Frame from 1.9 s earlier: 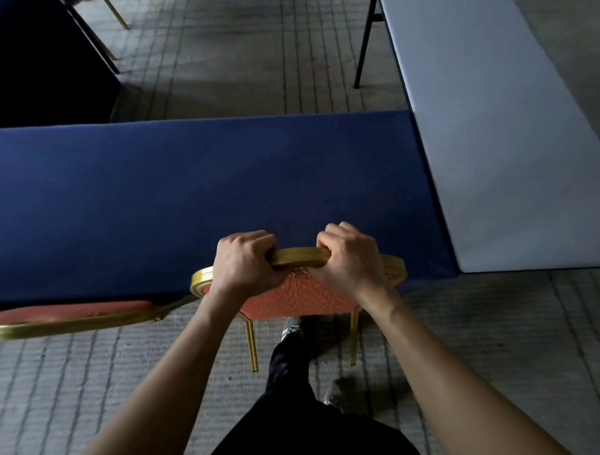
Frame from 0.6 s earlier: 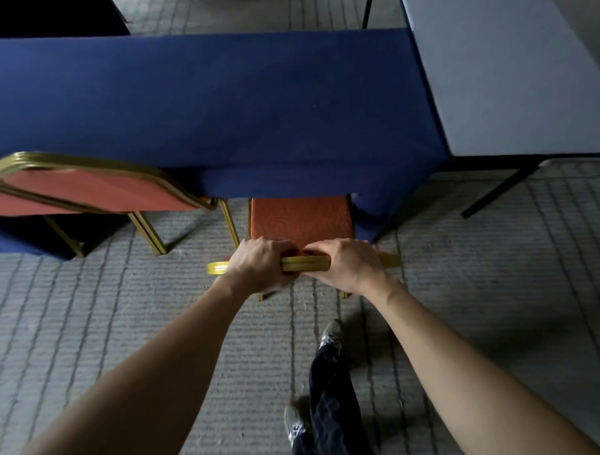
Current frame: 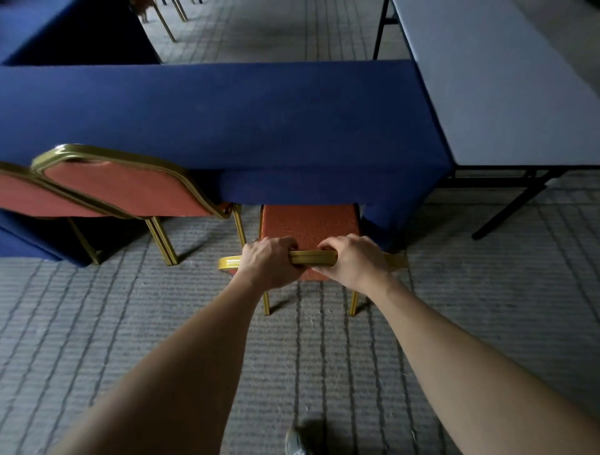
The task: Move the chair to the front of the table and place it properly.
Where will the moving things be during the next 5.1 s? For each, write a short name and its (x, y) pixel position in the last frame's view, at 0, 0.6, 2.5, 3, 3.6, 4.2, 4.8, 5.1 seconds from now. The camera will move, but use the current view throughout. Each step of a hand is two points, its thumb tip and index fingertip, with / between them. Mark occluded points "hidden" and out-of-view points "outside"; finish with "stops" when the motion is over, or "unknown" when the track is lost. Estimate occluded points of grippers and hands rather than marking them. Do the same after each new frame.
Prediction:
orange banquet chair with gold frame: (309, 255) (318, 267) (300, 171) (299, 168) (299, 169) (302, 165) (303, 184) (303, 184)
left hand: (308, 258)/(298, 247) (270, 255)/(241, 272) (269, 145)/(261, 158) (270, 144)/(262, 159) (271, 150)/(259, 166) (259, 137)/(273, 157) unknown
right hand: (310, 264)/(317, 246) (372, 267)/(362, 267) unknown

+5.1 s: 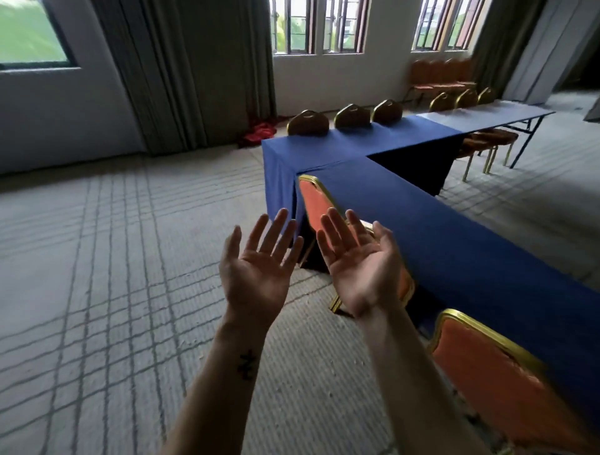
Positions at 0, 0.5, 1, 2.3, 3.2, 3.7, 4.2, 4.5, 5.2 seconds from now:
left hand: (243, 234)/(269, 228) (133, 215)/(163, 208) (152, 141)/(175, 142) (174, 76)/(187, 78) (193, 62)/(204, 62) (228, 56)/(237, 58) (253, 60)/(261, 63) (262, 52)/(270, 53) (301, 50)/(307, 52)
right hand: (372, 224)/(344, 217) (234, 194)/(216, 191) (227, 134)/(213, 132) (218, 79)/(211, 78) (227, 64)/(224, 63) (251, 58)/(248, 58) (270, 61)/(267, 61) (284, 54)/(284, 54) (319, 54)/(319, 53)

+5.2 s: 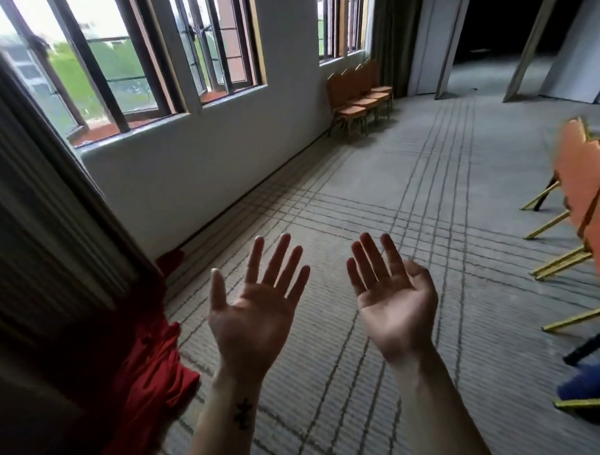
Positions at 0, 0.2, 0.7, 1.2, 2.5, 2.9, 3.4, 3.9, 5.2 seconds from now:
left hand: (237, 264)/(280, 246) (261, 218)/(294, 208) (260, 130)/(281, 125) (280, 101)/(294, 100) (304, 74)/(312, 75) (318, 68)/(326, 69) (325, 59)/(332, 60) (327, 57)/(332, 57) (335, 49)/(340, 49)
right hand: (396, 260)/(374, 240) (356, 213)/(340, 201) (337, 132)/(328, 127) (338, 104)/(332, 101) (337, 76)/(333, 76) (340, 70)/(337, 70) (345, 59)/(343, 59) (344, 58)/(342, 58) (350, 49)/(348, 50)

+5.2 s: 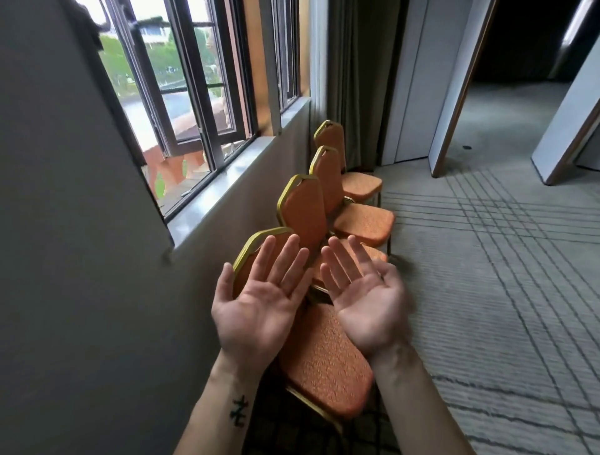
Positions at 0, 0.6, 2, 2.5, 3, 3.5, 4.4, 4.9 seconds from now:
orange banquet chair with gold frame: (300, 333) (300, 333) (280, 319) (306, 320) (342, 338) (368, 347) (389, 368) (390, 383)
left hand: (240, 259)/(282, 244) (254, 192)/(275, 192) (251, 207)/(267, 217) (282, 206)/(300, 215) (336, 207)/(356, 216) (382, 224)/(394, 236) (436, 273)/(447, 274) (433, 273)/(434, 272)
right hand: (367, 259)/(345, 243) (322, 197)/(311, 193) (277, 225)/(272, 227) (309, 226)/(306, 226) (345, 238)/(348, 233) (369, 261)/(370, 271) (429, 285)/(433, 303) (430, 290)/(425, 303)

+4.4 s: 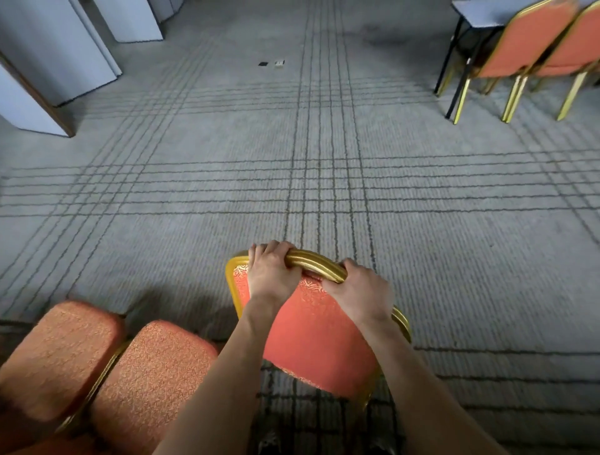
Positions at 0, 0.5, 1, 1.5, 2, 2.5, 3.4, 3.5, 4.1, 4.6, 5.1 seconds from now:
orange banquet chair with gold frame: (317, 333) (306, 331) (304, 334) (328, 278) (354, 206) (362, 126) (406, 57) (408, 54) (428, 12) outside outside
left hand: (296, 265)/(294, 253) (300, 268)/(289, 267) (301, 270)/(294, 268) (332, 214)/(314, 217) (354, 150)/(337, 150) (365, 70)/(348, 71) (408, 20)/(397, 19) (411, 16)/(400, 14) outside outside outside
right hand: (322, 276)/(341, 276) (326, 276)/(346, 285) (324, 276)/(350, 295) (352, 226)/(370, 237) (376, 150)/(395, 161) (383, 70)/(396, 80) (427, 13)/(436, 19) (428, 12)/(437, 16) outside outside outside

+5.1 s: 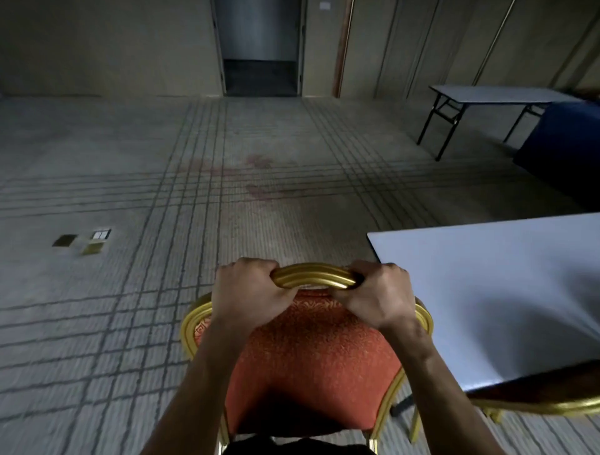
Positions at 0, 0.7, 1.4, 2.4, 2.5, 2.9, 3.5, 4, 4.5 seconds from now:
orange banquet chair with gold frame: (309, 356) (311, 179) (311, 125) (342, 82) (344, 81) (352, 71) (372, 63) (375, 60) (382, 52)
left hand: (297, 282)/(268, 291) (305, 147)/(291, 147) (309, 109)/(298, 109) (341, 74)/(335, 70) (343, 73)/(337, 69) (352, 66)/(347, 65) (371, 57)/(366, 56) (375, 55)/(370, 54) (383, 48)/(380, 45)
right hand: (330, 286)/(348, 289) (325, 150)/(336, 155) (322, 106)/(330, 112) (353, 72)/(358, 76) (354, 73)/(359, 76) (361, 63)/(365, 66) (379, 56)/(383, 59) (381, 55)/(384, 57) (389, 49)/(391, 51)

